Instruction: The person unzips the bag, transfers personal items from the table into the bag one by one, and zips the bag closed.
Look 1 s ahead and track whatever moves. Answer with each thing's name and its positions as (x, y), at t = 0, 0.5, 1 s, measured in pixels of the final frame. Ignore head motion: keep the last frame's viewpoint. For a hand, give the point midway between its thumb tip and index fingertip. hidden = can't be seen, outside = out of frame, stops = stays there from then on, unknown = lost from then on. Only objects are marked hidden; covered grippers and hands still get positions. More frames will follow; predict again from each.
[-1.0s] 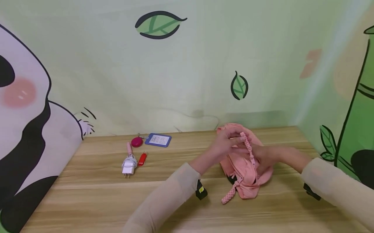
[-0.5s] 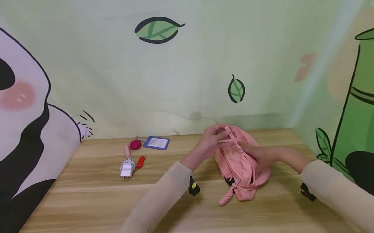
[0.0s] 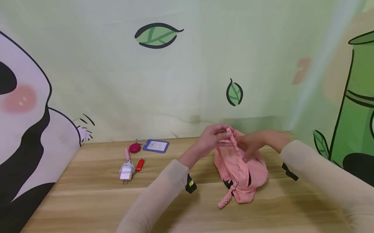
left hand: (226, 131) (213, 123) unknown

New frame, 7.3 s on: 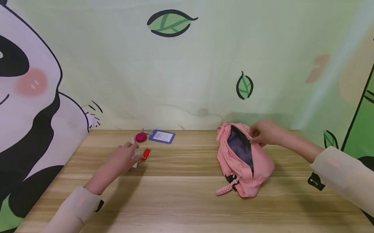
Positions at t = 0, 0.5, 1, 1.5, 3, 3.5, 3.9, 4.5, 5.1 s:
white charger with coiled cable: (135, 159) (136, 157) (144, 154) (165, 154) (222, 141) (239, 140) (240, 140) (242, 139) (241, 136)
left hand: (143, 150) (140, 153) (148, 151) (168, 151) (220, 139) (230, 136) (233, 138) (236, 137) (232, 141)

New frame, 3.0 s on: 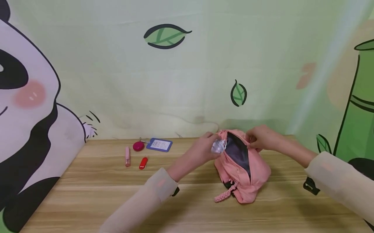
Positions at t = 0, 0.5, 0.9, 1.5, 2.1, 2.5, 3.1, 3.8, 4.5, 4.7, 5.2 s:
white charger with coiled cable: (218, 147) (234, 145) (236, 145) (238, 144) (237, 142) stops
pink lip balm tube: (128, 157) (128, 157) (128, 157) (128, 157) (128, 157) (128, 157) (128, 154) (129, 153) (128, 154) (128, 155) (138, 154)
left hand: (216, 145) (226, 141) (229, 144) (233, 143) (229, 147) (204, 148) (147, 151) (133, 151) (129, 153) (128, 155) (137, 156)

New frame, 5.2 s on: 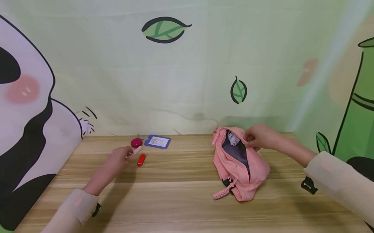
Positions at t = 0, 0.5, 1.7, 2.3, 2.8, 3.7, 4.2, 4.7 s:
pink lip balm tube: (136, 151) (141, 149) (174, 147) (195, 151) (209, 148) hidden hidden hidden
left hand: (135, 154) (141, 151) (169, 148) (187, 152) (202, 148) (233, 144) (238, 145) (229, 142)

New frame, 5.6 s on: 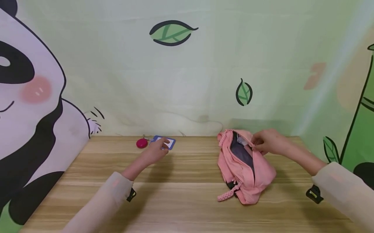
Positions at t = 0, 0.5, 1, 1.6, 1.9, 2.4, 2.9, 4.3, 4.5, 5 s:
red USB flash drive: (147, 160) (147, 160) (147, 160) (150, 158) (150, 158) (150, 158) (150, 157) (191, 154) (197, 154) (225, 149)
left hand: (169, 144) (158, 149) (153, 154) (153, 157) (152, 159) (153, 159) (155, 156) (192, 143) (197, 144) (216, 141)

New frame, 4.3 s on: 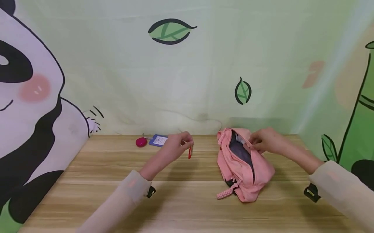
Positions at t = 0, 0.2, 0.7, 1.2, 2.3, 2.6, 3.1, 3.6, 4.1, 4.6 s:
red USB flash drive: (190, 152) (196, 152) (224, 147) (243, 150) hidden hidden hidden hidden hidden hidden
round magenta tape measure: (141, 142) (141, 142) (141, 142) (141, 142) (141, 142) (141, 142) (143, 141) (141, 149) (138, 155) (141, 158)
left hand: (191, 142) (197, 143) (215, 140) (231, 139) (222, 150) (184, 147) (146, 138) (143, 148) (140, 154) (145, 157)

